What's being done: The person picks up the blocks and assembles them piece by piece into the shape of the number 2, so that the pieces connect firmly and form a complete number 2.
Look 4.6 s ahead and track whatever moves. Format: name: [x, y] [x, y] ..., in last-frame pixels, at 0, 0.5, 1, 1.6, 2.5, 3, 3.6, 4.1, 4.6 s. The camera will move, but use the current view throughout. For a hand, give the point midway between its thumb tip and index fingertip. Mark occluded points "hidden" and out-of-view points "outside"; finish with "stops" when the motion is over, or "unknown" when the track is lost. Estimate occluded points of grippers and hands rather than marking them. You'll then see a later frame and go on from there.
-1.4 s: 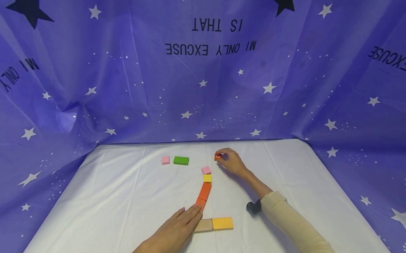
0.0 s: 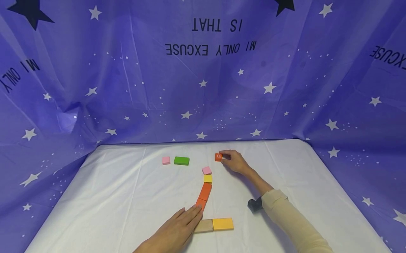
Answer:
orange square block with white marking: [218, 157] [214, 158] [208, 159] [205, 161] [203, 163] stops
right hand: [220, 157] [214, 157] [209, 158] [206, 159] [203, 161] stops

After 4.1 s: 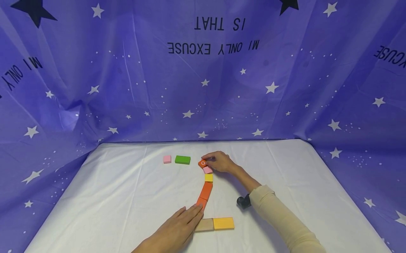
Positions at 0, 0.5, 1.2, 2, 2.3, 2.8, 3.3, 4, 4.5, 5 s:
left hand: [198, 222] [198, 221] [198, 222] [197, 221] [198, 221] [198, 207] [186, 168] [183, 158] stops
right hand: [203, 162] [204, 159] [204, 163] [200, 172] [200, 171] unknown

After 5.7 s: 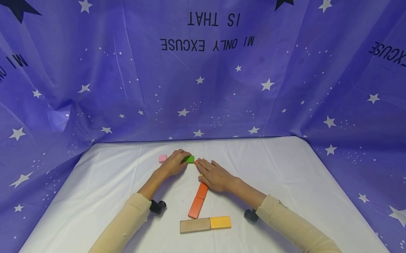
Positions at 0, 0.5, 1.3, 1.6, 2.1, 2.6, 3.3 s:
pink square block: [163, 159] [163, 159] [163, 159] [162, 159] [163, 159] [167, 159] [175, 159]
left hand: [187, 159] [189, 159] [172, 156] [164, 157] [161, 159] [166, 159] [174, 160]

